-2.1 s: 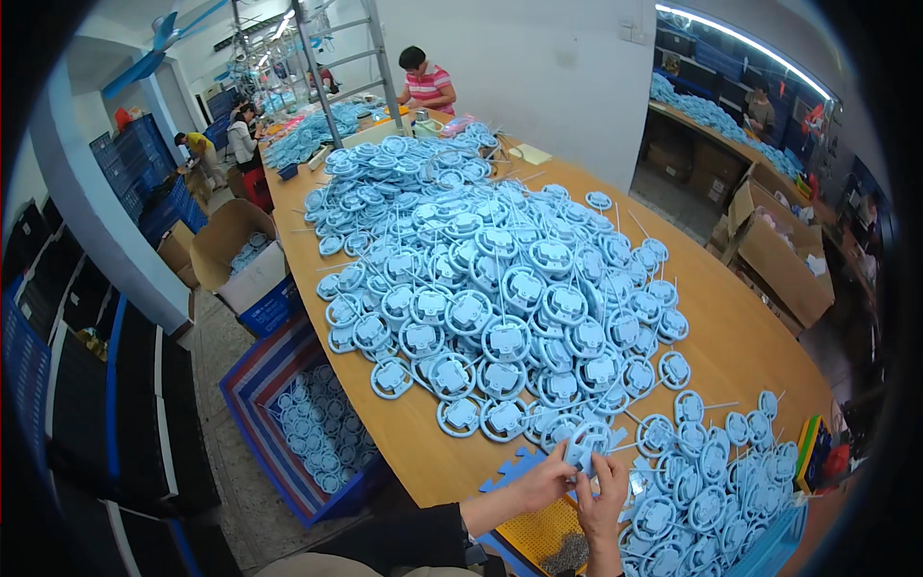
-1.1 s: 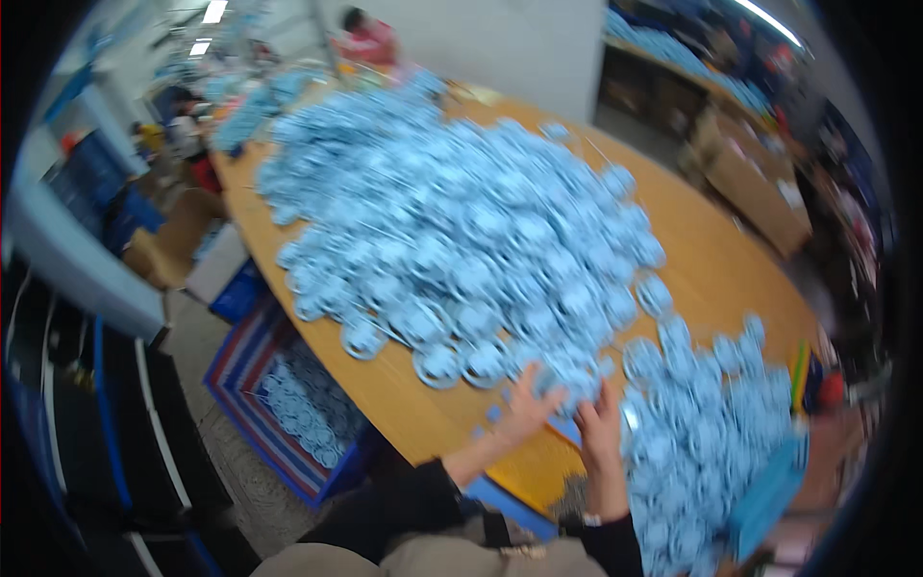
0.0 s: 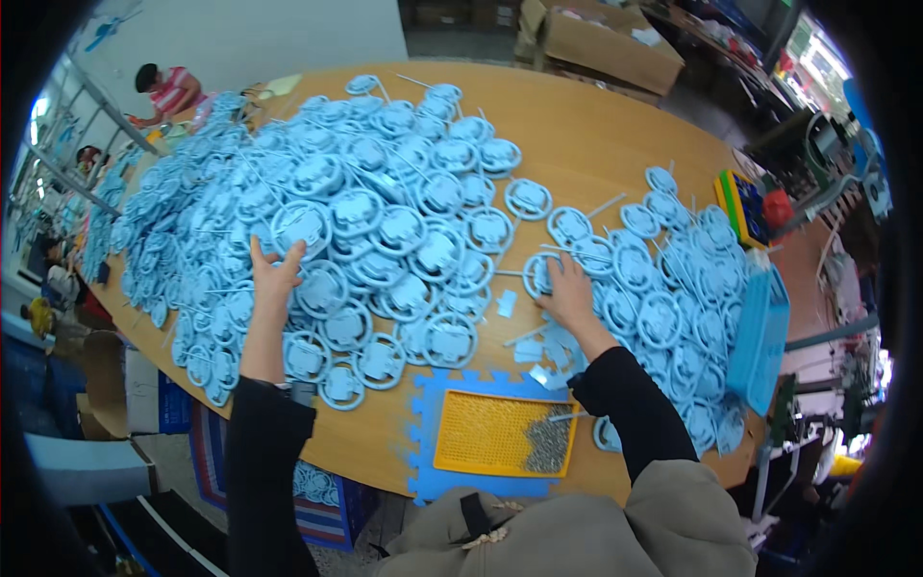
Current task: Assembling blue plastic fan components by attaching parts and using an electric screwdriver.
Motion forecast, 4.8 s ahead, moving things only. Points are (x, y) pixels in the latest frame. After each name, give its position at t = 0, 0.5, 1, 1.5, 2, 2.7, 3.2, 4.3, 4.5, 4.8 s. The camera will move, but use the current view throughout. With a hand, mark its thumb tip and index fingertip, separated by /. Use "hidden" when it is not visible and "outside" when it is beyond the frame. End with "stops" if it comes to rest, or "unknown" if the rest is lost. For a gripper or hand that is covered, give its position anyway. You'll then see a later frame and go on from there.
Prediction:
light blue plastic wheel with rod: (300, 228) (290, 211) (290, 211) (290, 211) (290, 211) hidden hidden hidden hidden hidden
light blue plastic wheel with rod: (547, 276) (556, 324) (415, 371) (447, 337) (467, 354) (317, 213) (368, 207) stops
light blue plastic wheel with rod: (593, 255) (593, 255) (593, 255) (593, 255) (593, 255) (606, 242) (605, 254) (571, 251) (541, 275) (515, 282)
light blue plastic wheel with rod: (640, 221) (640, 221) (640, 221) (640, 221) (640, 221) (640, 221) (640, 221) (619, 227) (612, 245) (612, 245)
light blue plastic wheel with rod: hidden hidden hidden hidden hidden (668, 201) (668, 201) (668, 201) (659, 210) (615, 220)
small light blue plastic cover: (506, 303) (506, 303) (505, 306) (460, 332) (470, 356) hidden hidden hidden hidden hidden
left hand: (305, 250)/(278, 239) (522, 358)/(515, 330) (411, 378)/(406, 352) (444, 329)/(448, 314) (466, 368)/(460, 339) (309, 221)/(297, 200) (357, 206)/(342, 187) (542, 267)/(540, 252) (505, 294)/(502, 284) (467, 300)/(464, 287)
right hand: (540, 299)/(550, 265) (549, 327)/(568, 308) (513, 312)/(503, 298) (484, 341)/(481, 330) (489, 360)/(483, 340) (590, 265)/(596, 242) (606, 265)/(606, 257) (609, 230)/(608, 230) (650, 192)/(663, 186) (627, 210)/(636, 199)

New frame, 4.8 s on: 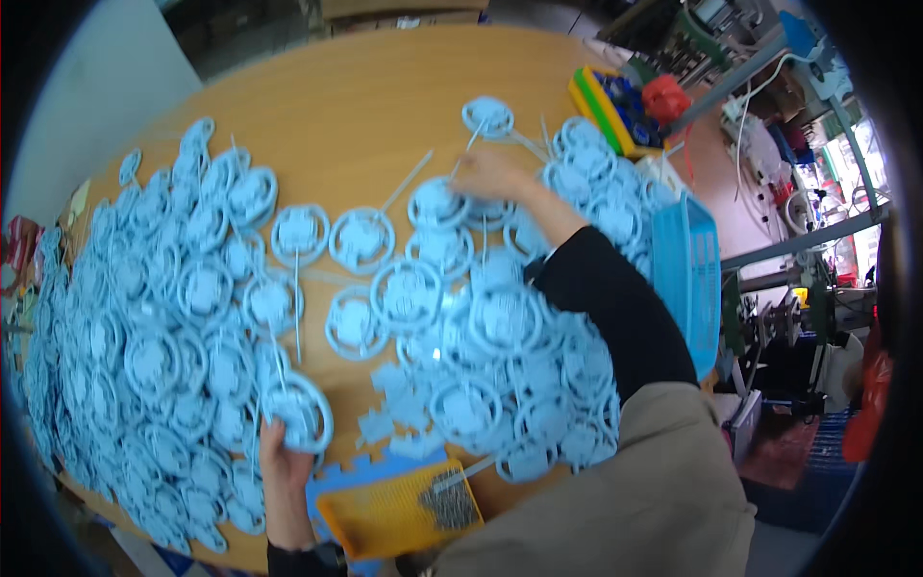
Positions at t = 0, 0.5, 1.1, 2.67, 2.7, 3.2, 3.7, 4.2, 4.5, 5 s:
light blue plastic wheel with rod: (296, 411) (290, 543) (304, 540) (94, 398) (89, 388) (155, 363) stops
yellow tray of screws: (401, 509) (401, 509) (401, 509) (401, 509) (401, 509) (401, 509) (397, 479) (376, 482) (373, 472) (370, 461)
small light blue plastic cover: hidden (386, 381) (337, 486) hidden hidden hidden hidden hidden hidden hidden
left hand: (277, 422)/(277, 392) (270, 521)/(273, 488) (296, 510)/(289, 482) (100, 398)/(95, 384) (100, 392)/(96, 380) (360, 540)/(309, 512) (375, 525)/(332, 504) (336, 532)/(310, 511) (336, 519)/(310, 498) (323, 508)/(295, 492)
right hand: (450, 186)/(463, 161) (400, 392)/(393, 381) (354, 486)/(326, 470) (404, 496)/(398, 470) (412, 495)/(406, 470) (484, 491)/(486, 468) (475, 468)/(468, 450) (453, 472)/(445, 453) (449, 473)/(442, 453) (449, 382)/(450, 381)

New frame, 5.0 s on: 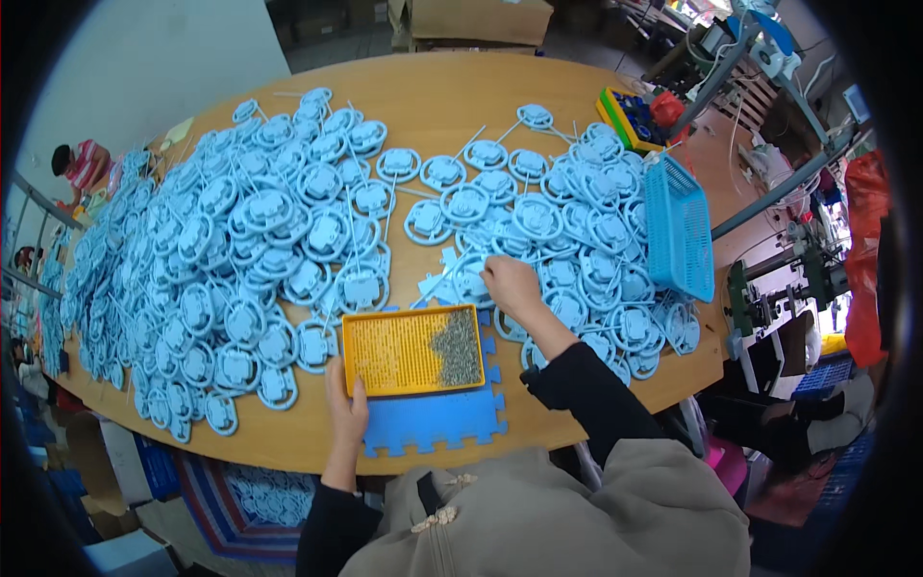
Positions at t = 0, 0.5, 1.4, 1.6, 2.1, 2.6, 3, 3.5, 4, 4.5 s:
light blue plastic wheel with rod: hidden (479, 225) (376, 326) (376, 300) (394, 288) (389, 290) (360, 319) (280, 322) stops
light blue plastic wheel with rod: hidden hidden hidden hidden hidden hidden hidden (504, 233) (412, 242) (361, 294)
small light blue plastic cover: hidden hidden hidden (447, 224) (412, 290) (393, 290) (361, 319) hidden hidden hidden
left hand: (358, 384)/(339, 360) (361, 380)/(352, 356) (370, 326)/(369, 313) (378, 311)/(371, 292) (409, 302)/(388, 275) (400, 301)/(374, 284) (367, 334)/(343, 311) (281, 321)/(254, 298) (421, 262)/(402, 227) (347, 285)/(353, 280)
right hand: (491, 276)/(492, 280) (487, 223)/(488, 224) (474, 239)/(475, 237) (455, 222)/(458, 223) (416, 279)/(421, 280) (407, 286)/(408, 282) (372, 319)/(377, 305) (536, 232)/(536, 230) (463, 224)/(460, 222) (454, 208)/(456, 178)

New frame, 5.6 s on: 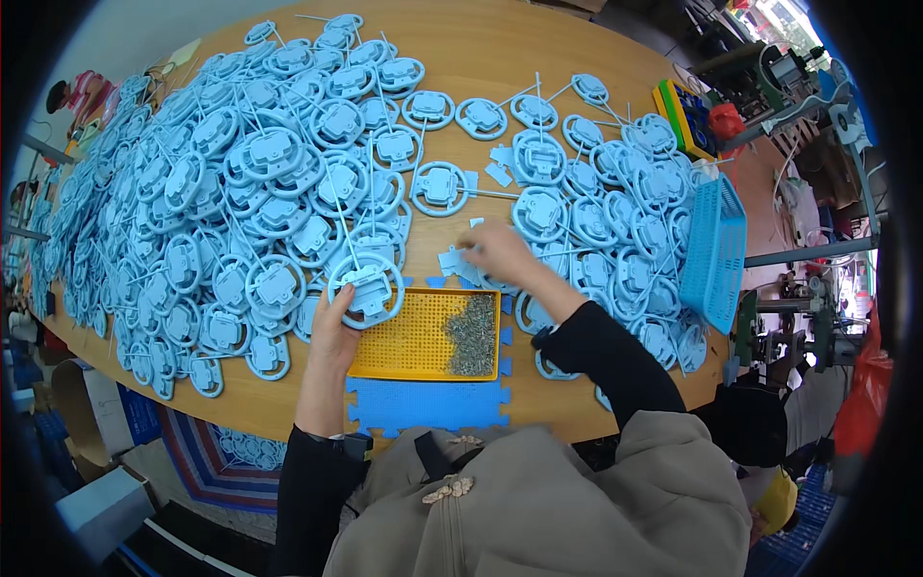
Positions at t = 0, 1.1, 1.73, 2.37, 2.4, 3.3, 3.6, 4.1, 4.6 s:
light blue plastic wheel with rod: (365, 290) (363, 300) (388, 274) (379, 258) (379, 257) (321, 249) (225, 232) (238, 236) (238, 236)
light blue plastic wheel with rod: (537, 156) (537, 156) (537, 156) (537, 156) (537, 156) (537, 156) (532, 155) (360, 301) (312, 300)
small light blue plastic cover: hidden hidden (454, 228) (382, 277) (382, 276) hidden hidden hidden hidden
small light blue plastic cover: hidden hidden hidden hidden hidden (459, 264) (459, 264) (457, 261) (365, 274)
left hand: (349, 285)/(354, 271) (344, 300)/(338, 285) (371, 275)/(365, 260) (368, 274)/(351, 254) (366, 275)/(350, 254) (308, 260)/(293, 245) (226, 232)/(196, 215) (355, 301)/(347, 269) (324, 308)/(304, 280)
right hand: (470, 258)/(465, 237) (445, 228)/(443, 209) (459, 238)/(468, 231) (388, 283)/(386, 263) (389, 281)/(388, 262) (470, 203)/(494, 172) (528, 171)/(551, 134) (461, 271)/(453, 242) (375, 274)/(377, 276)

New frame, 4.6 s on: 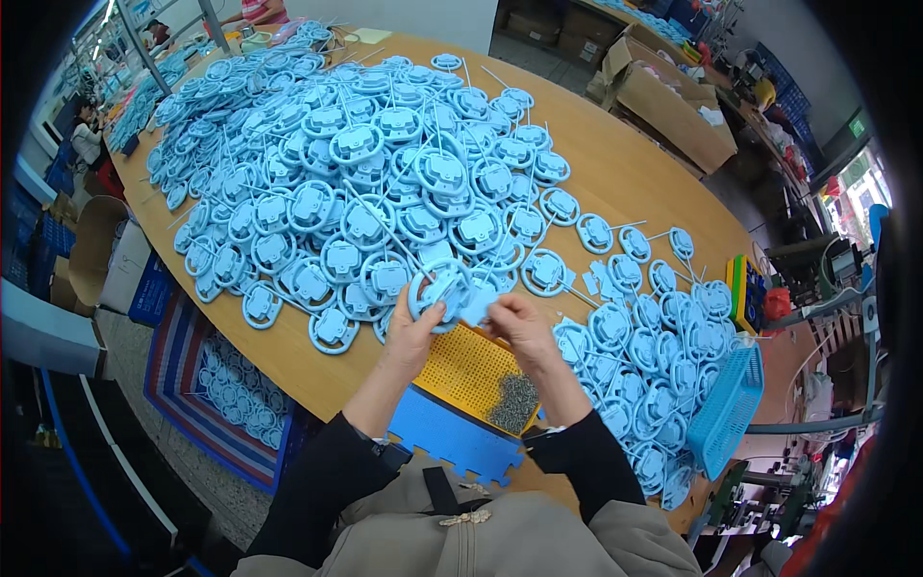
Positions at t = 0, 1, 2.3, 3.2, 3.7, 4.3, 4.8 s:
light blue plastic wheel with rod: (440, 296) (380, 327) hidden hidden hidden hidden hidden
orange electric screwdriver: hidden hidden hidden hidden (560, 407) (545, 407) (557, 433)
small light blue plastic cover: (477, 303) (386, 327) hidden hidden hidden hidden hidden
left hand: (443, 307)/(433, 279) (373, 336)/(366, 306) (411, 215)/(408, 203) (364, 313)/(358, 305) (324, 390)/(324, 385) (329, 433)/(327, 431) (321, 429)/(318, 427)
right hand: (491, 306)/(489, 309) (390, 334)/(393, 327) unknown

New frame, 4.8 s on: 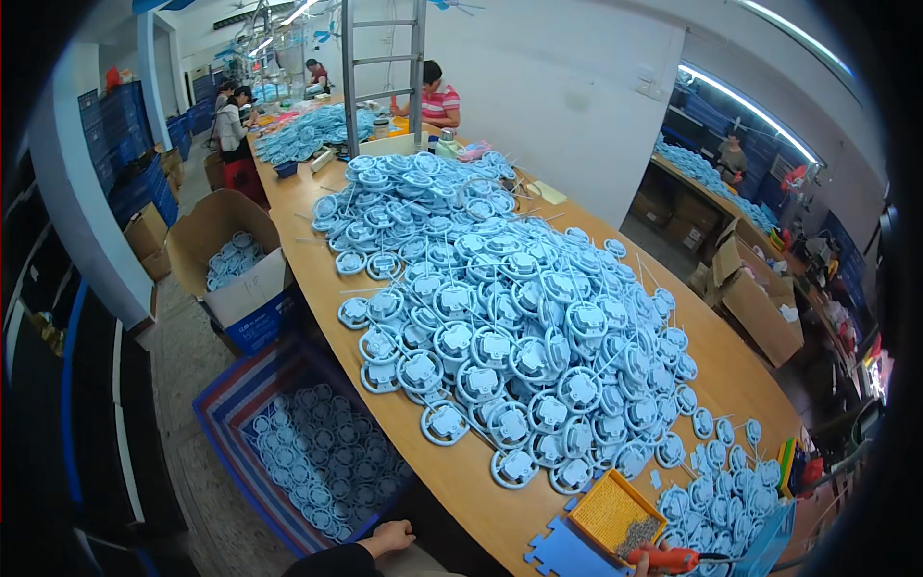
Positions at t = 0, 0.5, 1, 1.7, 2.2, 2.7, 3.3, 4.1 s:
orange electric screwdriver: (663, 560) (663, 536) (660, 501) outside (604, 568) (616, 544) (599, 460) (627, 548)
left hand: (415, 538)/(408, 534) outside outside (494, 570)/(501, 565) outside/(602, 564) (588, 575)/(606, 552) (594, 498)/(601, 473) (591, 567)/(609, 550)
right hand: (644, 555)/(658, 543) (638, 549)/(641, 516) (639, 521)/(641, 493) outside/(616, 561) outside unknown

